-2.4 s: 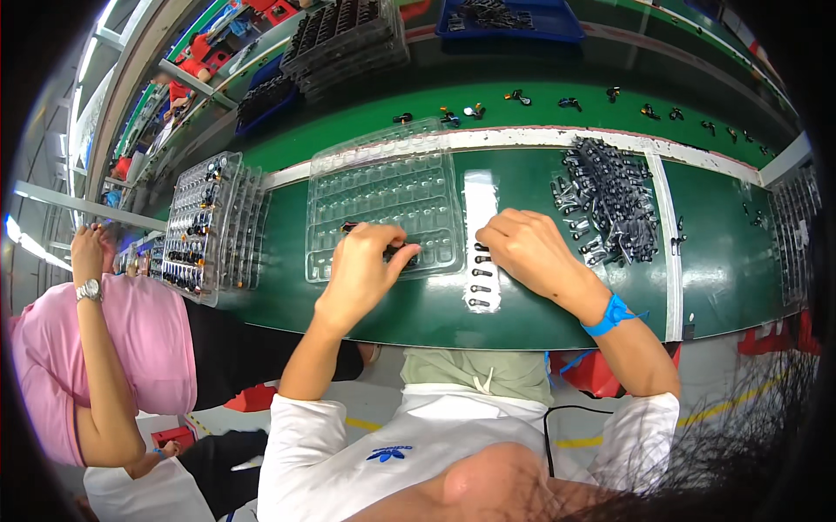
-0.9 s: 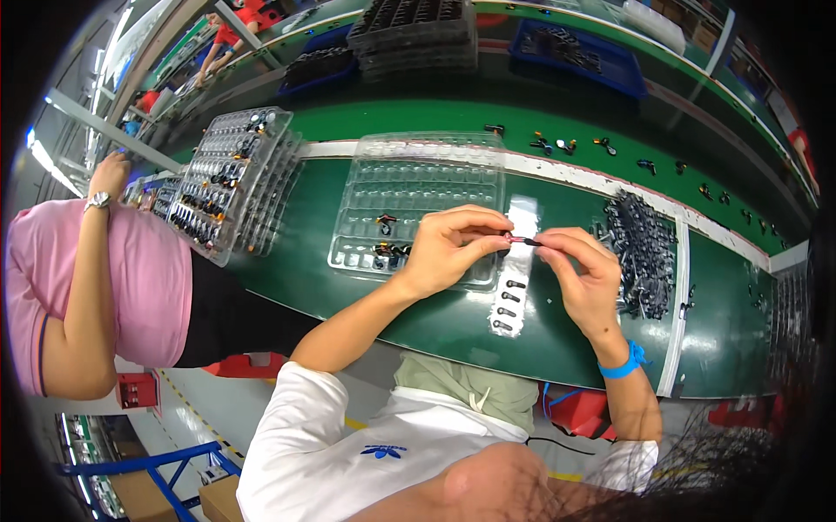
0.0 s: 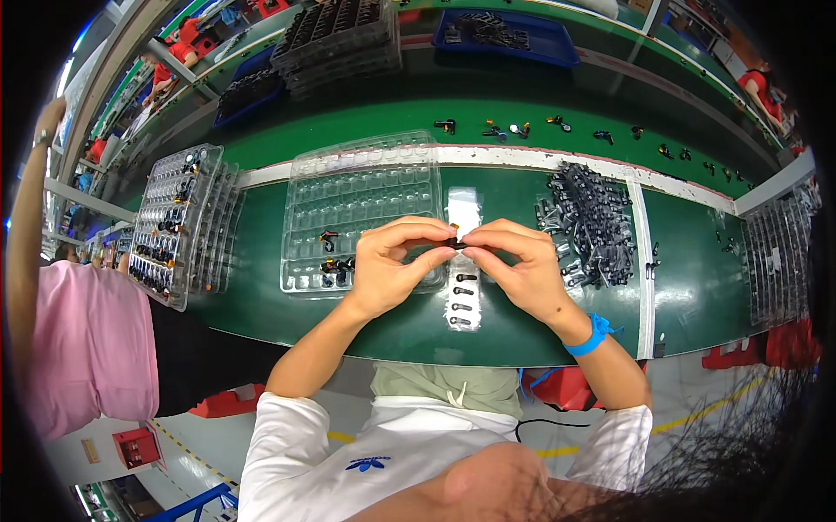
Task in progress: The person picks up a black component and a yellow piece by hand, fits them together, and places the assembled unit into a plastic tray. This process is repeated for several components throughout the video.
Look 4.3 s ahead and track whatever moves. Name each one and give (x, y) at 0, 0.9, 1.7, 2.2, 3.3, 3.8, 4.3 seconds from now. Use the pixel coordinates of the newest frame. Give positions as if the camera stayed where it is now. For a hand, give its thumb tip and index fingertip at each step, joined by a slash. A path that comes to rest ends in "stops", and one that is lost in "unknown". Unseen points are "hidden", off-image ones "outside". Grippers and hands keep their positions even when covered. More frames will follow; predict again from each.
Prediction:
black earbud with yellow piece: (453, 243) (395, 132) (461, 248) (452, 244) (458, 247) (452, 242) (398, 148)
left hand: (447, 257)/(447, 235) (399, 140)/(392, 128) (449, 265)/(451, 234) (451, 264)/(447, 232) (449, 266)/(447, 252) (448, 261)/(444, 229) (391, 157)/(389, 144)
right hand: (471, 254)/(466, 240) (475, 277)/(473, 266) (473, 258)/(469, 239) (470, 263)/(464, 247) (466, 269)/(466, 254) (472, 248)/(457, 250) (471, 274)/(469, 263)

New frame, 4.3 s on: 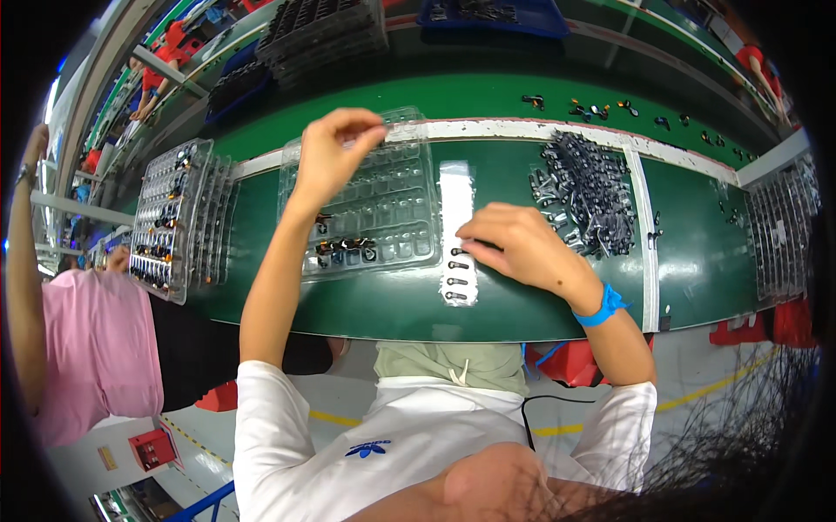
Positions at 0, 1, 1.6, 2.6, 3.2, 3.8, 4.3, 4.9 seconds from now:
black earbud with yellow piece: (384, 127) (419, 86) stops
black earbud with yellow piece: (368, 249) (420, 205) (475, 225) (437, 227) (440, 234) (443, 220) stops
small black earbud cover: (460, 251) (455, 211) (482, 179) (450, 224) (450, 234) (456, 224) (456, 225) (451, 229)
left hand: (380, 136)/(377, 124) (411, 220)/(411, 200) (437, 220)/(439, 206) (424, 227)/(431, 203) (428, 236)/(437, 215) (447, 242)/(449, 208) (447, 239)/(447, 213) (441, 243)/(442, 218)
right hand: (466, 248)/(464, 237) (465, 225)/(463, 209) (494, 192)/(487, 178) (466, 230)/(455, 220) (466, 237)/(456, 230) (468, 233)/(462, 222) (467, 235)/(461, 223) (467, 242)/(460, 225)

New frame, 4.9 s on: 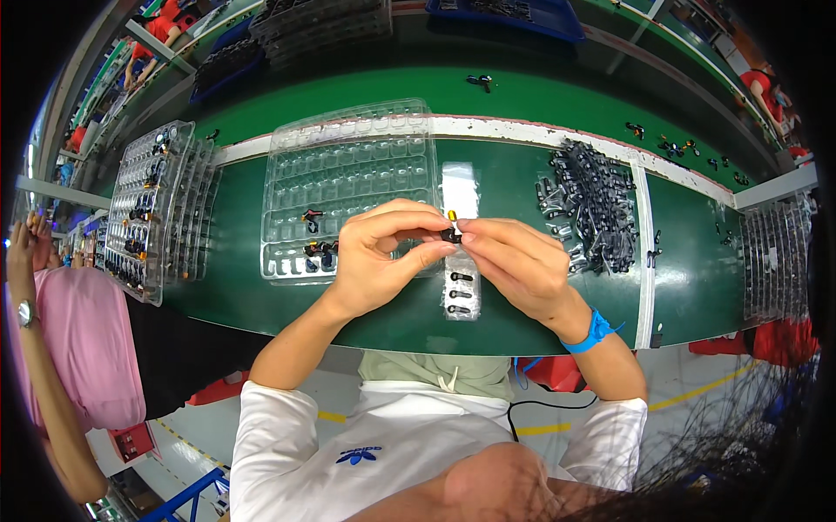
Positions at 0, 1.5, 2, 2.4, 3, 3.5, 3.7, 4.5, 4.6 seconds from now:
black earbud with yellow piece: (452, 234) (561, 94) stops
black earbud with yellow piece: (311, 218) hidden (296, 228) (370, 209) (454, 235) (456, 234) (460, 236) (481, 74) (481, 74)
small black earbud cover: (461, 277) (461, 273) (461, 244) (462, 223) (458, 237) (459, 238) (460, 238) hidden hidden
left hand: (443, 251)/(447, 224) (327, 236)/(329, 211) (315, 224)/(300, 222) (350, 205)/(355, 186) (441, 248)/(449, 219) (441, 246)/(449, 230) (440, 242)/(447, 223) (338, 229)/(328, 219) (335, 252)/(323, 238)
right hand: (471, 251)/(468, 234) (471, 278)/(474, 274) (471, 253)/(465, 243) (472, 234)/(464, 217) (470, 243)/(464, 231) (463, 247)/(464, 234) (463, 245)/(466, 229) (474, 290)/(464, 282) (475, 287)/(464, 278)

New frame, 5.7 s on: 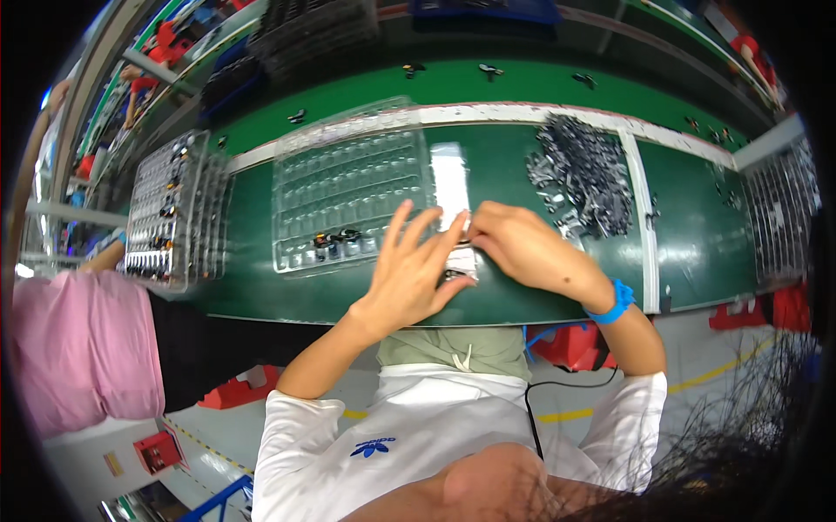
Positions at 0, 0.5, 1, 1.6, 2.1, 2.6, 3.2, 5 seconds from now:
black earbud with yellow piece: (350, 235) (353, 233) (362, 224) (371, 183) (452, 198) (445, 201) (444, 198) (401, 82)
small black earbud cover: (465, 243) (457, 202) (459, 201) (445, 195) (462, 197) (454, 205) (457, 203) hidden
small black earbud cover: (453, 274) (453, 274) (453, 274) (453, 274) (453, 274) (453, 274) (453, 274) (452, 247)
left hand: (468, 275)/(467, 214) (352, 235)/(341, 227) (356, 228)/(351, 214) (353, 193)/(364, 177) (446, 210)/(444, 176) (446, 216)/(444, 182) (449, 218)/(449, 189) (379, 225)/(382, 189)
right hand: (479, 238)/(474, 232) (473, 208)/(460, 199) (471, 208)/(461, 197) (456, 201)/(449, 187) (480, 201)/(471, 188) (473, 214)/(465, 201) (471, 217)/(467, 201) (471, 258)/(468, 251)

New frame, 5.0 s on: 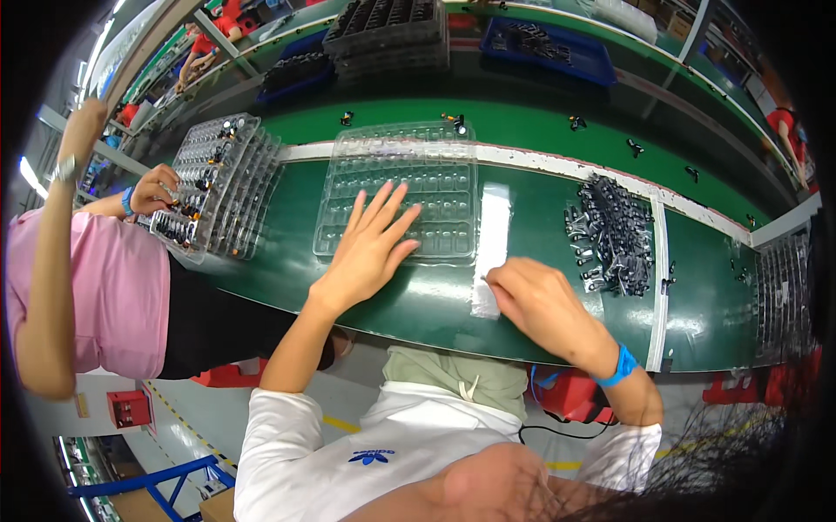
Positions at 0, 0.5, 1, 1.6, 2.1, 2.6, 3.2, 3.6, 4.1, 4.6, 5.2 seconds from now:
black earbud with yellow piece: hidden (373, 236) (387, 219) (500, 232) (494, 233) (499, 231) (508, 168) (512, 124) stops
small black earbud cover: (487, 278) (485, 248) (488, 238) (492, 243) (493, 251) (490, 247) hidden hidden hidden hidden hidden
left hand: (418, 245)/(429, 212) (369, 244)/(365, 232) (392, 226)/(389, 217) (474, 251)/(477, 232) (478, 261)/(482, 240) (476, 251)/(482, 237) (451, 137)/(448, 122) (551, 263)/(574, 243) (570, 216)/(567, 211) (569, 218)/(571, 197) (570, 231)/(576, 229)
right hand: (500, 292)/(499, 285) (497, 254)/(491, 245) (499, 249)/(495, 238) (501, 255)/(497, 241) (500, 260)/(496, 245) (493, 261)/(492, 247) (513, 257)/(512, 250) (595, 265)/(595, 251) (609, 274)/(613, 257) (615, 267)/(620, 254) (580, 273)/(600, 230)

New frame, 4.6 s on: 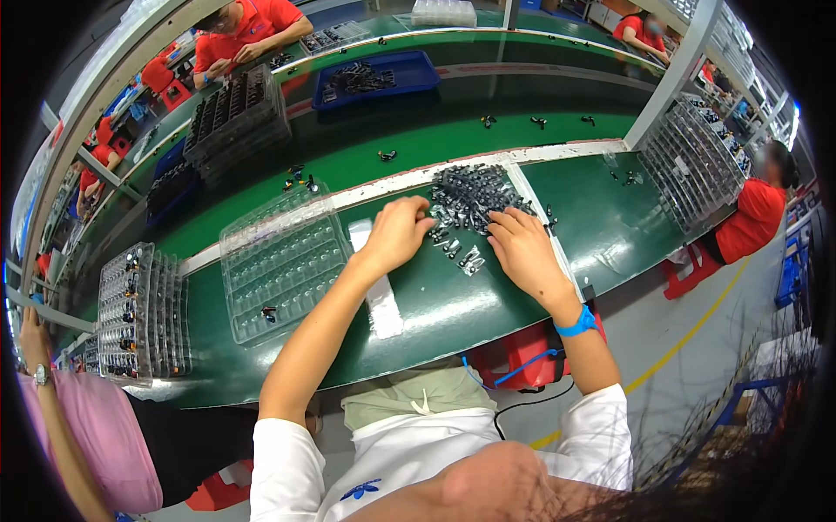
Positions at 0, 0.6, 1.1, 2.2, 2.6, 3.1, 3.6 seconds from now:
clear film strip of black covers: (451, 245) (436, 253) (388, 256) (381, 275) (377, 265) (374, 261) (369, 259)
small black earbud cover: hidden hidden hidden (368, 231) (362, 224) (365, 229) (388, 192)
left hand: (431, 221)/(425, 202) (424, 232)/(430, 228) (348, 211)/(343, 190) (365, 225)/(362, 207) (423, 333)/(406, 277) (430, 347)/(405, 282) (431, 296)/(392, 244)
right hand: (493, 240)/(491, 227) (451, 262)/(451, 217) (422, 286)/(406, 266) (403, 344)/(394, 317) (377, 229)/(374, 222) (378, 228)/(375, 224) (390, 196)/(389, 191)

